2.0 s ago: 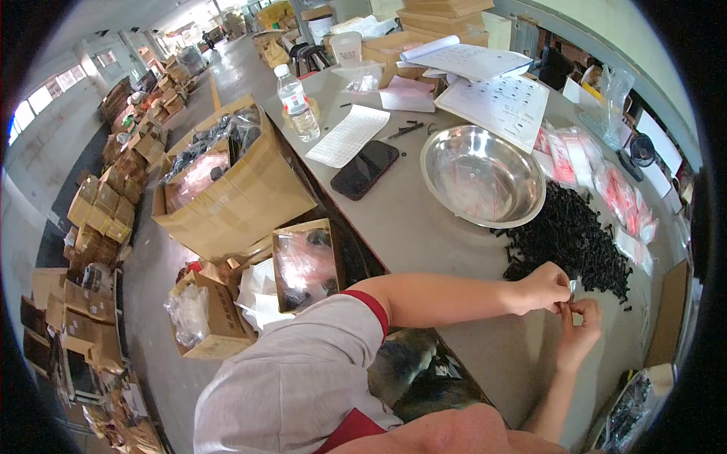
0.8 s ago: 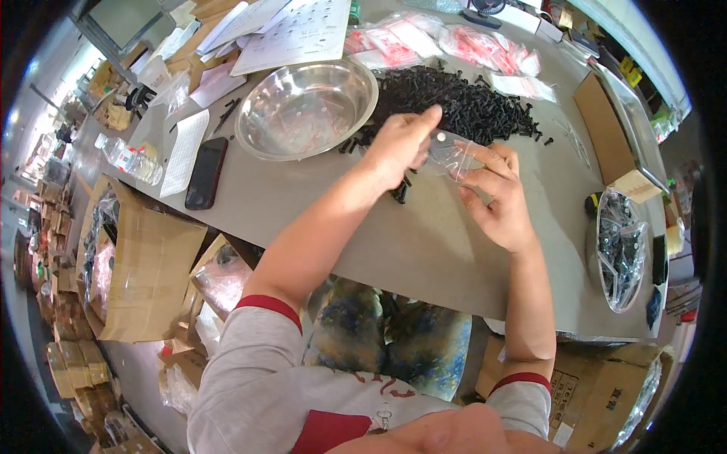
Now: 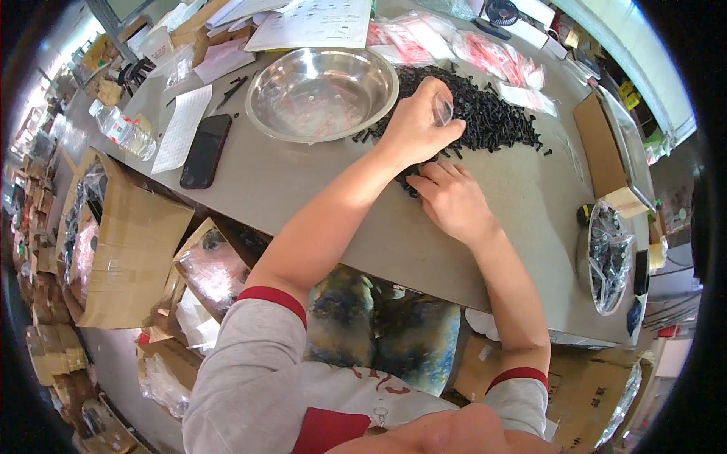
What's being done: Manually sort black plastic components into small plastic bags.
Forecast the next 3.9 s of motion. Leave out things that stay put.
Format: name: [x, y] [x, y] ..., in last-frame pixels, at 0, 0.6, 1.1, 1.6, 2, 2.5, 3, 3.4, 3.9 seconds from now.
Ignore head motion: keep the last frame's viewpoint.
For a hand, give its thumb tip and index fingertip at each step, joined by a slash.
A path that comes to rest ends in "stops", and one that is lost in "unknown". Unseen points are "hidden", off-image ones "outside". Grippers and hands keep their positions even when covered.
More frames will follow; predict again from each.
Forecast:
small clear zip bag: [442, 111] [454, 138] [452, 149] [452, 142] [428, 103] [430, 109] [455, 149] [447, 134] [459, 160]
handful of black plastic screws: hidden [464, 180] [474, 157] [476, 151] hidden hidden hidden hidden hidden
left hand: [462, 126]/[447, 103] [464, 153]/[454, 140] [459, 163]/[452, 149] [472, 157]/[463, 146] [453, 112]/[443, 98] [453, 116]/[442, 105] [466, 166]/[466, 150] [470, 154]/[463, 139] [471, 176]/[470, 155]
right hand: [425, 195]/[419, 183] [468, 190]/[469, 182] [476, 166]/[479, 164] [476, 161]/[477, 147] [426, 183]/[422, 171] [425, 192]/[428, 184] [479, 156]/[480, 144] [482, 169]/[480, 153] [491, 148]/[499, 143]

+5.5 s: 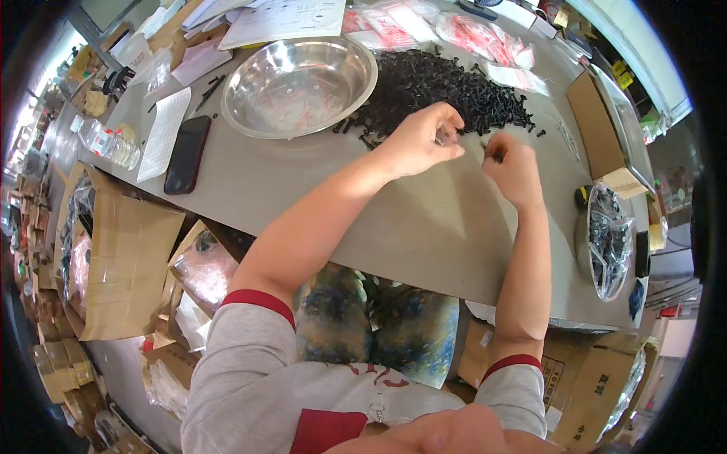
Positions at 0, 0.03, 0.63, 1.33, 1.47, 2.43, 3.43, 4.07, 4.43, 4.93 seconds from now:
small clear zip bag: [445, 137] [446, 140] [391, 80] [448, 150] [450, 149] [452, 156] hidden hidden hidden hidden
small clear zip bag: hidden hidden hidden hidden hidden hidden hidden hidden [405, 103] [450, 130]
left hand: [463, 153]/[458, 129] [464, 159]/[460, 135] [424, 75]/[405, 60] [467, 171]/[469, 142] [467, 170]/[469, 139] [452, 137]/[451, 138] [408, 86]/[400, 77] [312, 87]/[300, 85] [395, 103]/[392, 95] [428, 124]/[440, 120]
right hand: [487, 171]/[488, 161] [484, 162]/[486, 153] [406, 176]/[390, 160] [481, 139]/[482, 124] [471, 146]/[469, 125] [466, 149]/[467, 146] [578, 153]/[582, 155] [519, 134]/[525, 137] [471, 138]/[461, 117] [467, 134]/[464, 137]

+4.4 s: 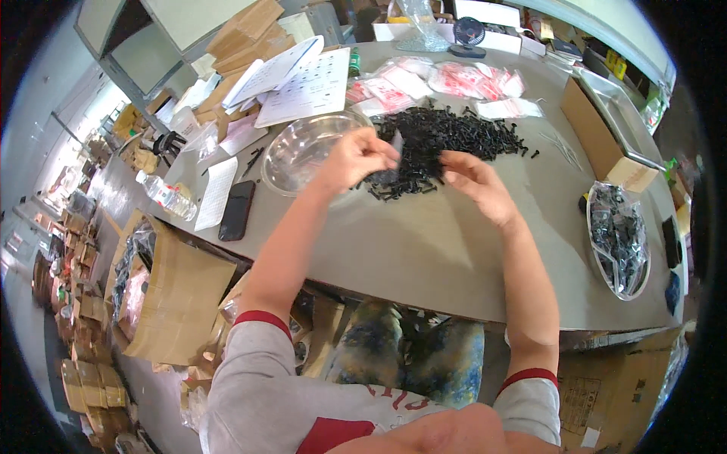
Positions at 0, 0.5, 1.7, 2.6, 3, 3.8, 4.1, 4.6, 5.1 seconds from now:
small clear zip bag: [392, 157] [437, 171] [426, 177] [427, 174] [405, 152] [425, 175] [426, 177] [424, 183] [404, 173]
handful of black plastic screws: hidden hidden hidden hidden hidden [462, 186] [465, 183] [435, 162] hidden
left hand: [384, 158]/[380, 153] [418, 170]/[427, 165] [424, 186]/[421, 189] [439, 191]/[433, 146] [426, 163]/[410, 147] [439, 189]/[428, 176] [440, 190]/[429, 177] [444, 192]/[437, 183] [418, 148]/[411, 146]
right hand: [448, 174]/[442, 158] [451, 172]/[450, 174] [446, 187]/[438, 179] [457, 194]/[436, 183] [438, 183]/[435, 171] [466, 187]/[467, 180] [468, 185]/[468, 176] [446, 173]/[448, 165] [437, 184]/[434, 172]

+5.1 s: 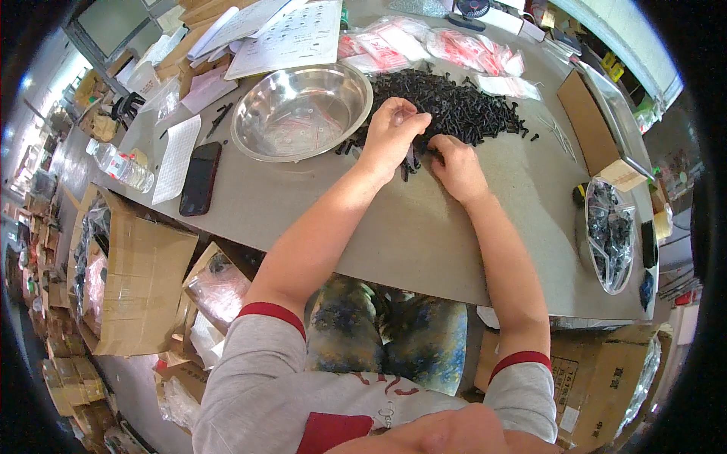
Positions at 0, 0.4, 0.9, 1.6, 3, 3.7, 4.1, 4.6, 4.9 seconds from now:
small clear zip bag: [407, 142] [405, 141] [406, 147] [437, 159] [428, 148] [414, 140] [398, 136] [402, 129] [405, 127]
left hand: [427, 116]/[418, 112] [424, 117]/[414, 113] [423, 120]/[414, 115] [455, 175]/[450, 160] [449, 164]/[441, 151] [435, 133]/[425, 126] [418, 112]/[405, 106] [430, 120]/[415, 115] [433, 124]/[418, 117]
right hand: [437, 156]/[435, 143] [437, 157]/[438, 146] [433, 163]/[432, 155] [451, 148]/[453, 139] [462, 146]/[465, 137] [455, 137]/[454, 133] [463, 159]/[455, 148] [485, 162]/[478, 152] [472, 162]/[465, 149]

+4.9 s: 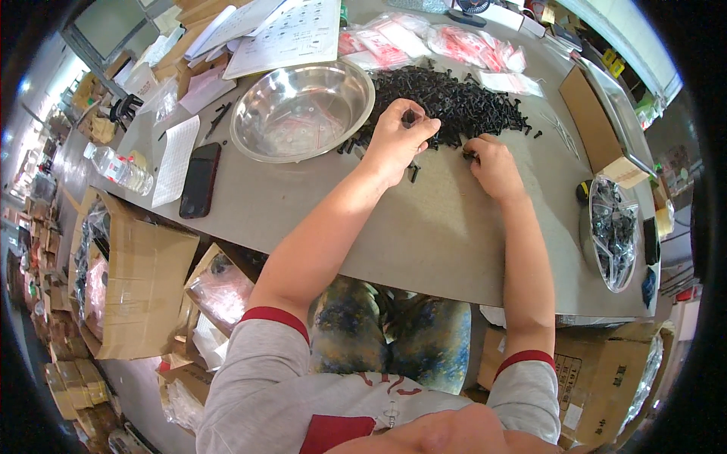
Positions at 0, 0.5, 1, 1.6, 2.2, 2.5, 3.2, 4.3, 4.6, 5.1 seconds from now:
small clear zip bag: [409, 125] [418, 129] [439, 151] [448, 166] [450, 170] [451, 156] hidden hidden hidden hidden
left hand: [438, 123]/[423, 115] [446, 133]/[432, 125] [460, 168]/[452, 155] [464, 183]/[467, 156] [452, 149]/[449, 150] [445, 135]/[442, 138] [430, 130]/[425, 124] [320, 123]/[316, 120] [302, 115]/[297, 109] [301, 93]/[299, 78]
right hand: [476, 160]/[469, 147] [487, 158]/[486, 145] [479, 142]/[479, 134] [461, 165]/[458, 157] [462, 162]/[464, 155] [476, 156]/[482, 151] [591, 148]/[601, 148] [494, 144]/[500, 138] [483, 144]/[487, 136] [481, 151]/[482, 139]

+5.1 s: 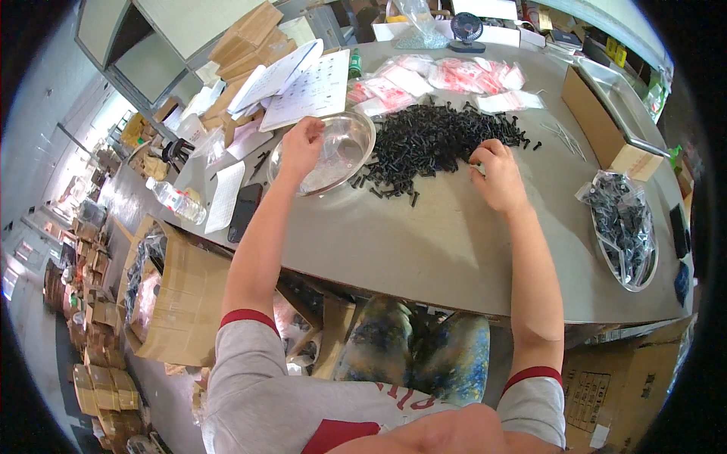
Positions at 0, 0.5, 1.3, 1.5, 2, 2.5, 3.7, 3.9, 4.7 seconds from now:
small clear zip bag: [323, 138] [434, 160] [438, 168] [443, 174] [440, 171] [430, 171] [445, 173] [446, 175] [445, 185]
left hand: [322, 141]/[319, 128] [432, 153]/[426, 148] [439, 172]/[442, 174] [441, 176]/[441, 175] [431, 157]/[437, 166] [414, 135]/[412, 158] [450, 176]/[439, 163] [450, 185]/[441, 172] [451, 191]/[442, 178]
right hand: [477, 172]/[476, 161] [450, 173]/[451, 166] [447, 177]/[450, 166] [453, 181]/[450, 171] [455, 184]/[445, 174] [466, 195]/[445, 184] [449, 197]/[458, 165] unknown

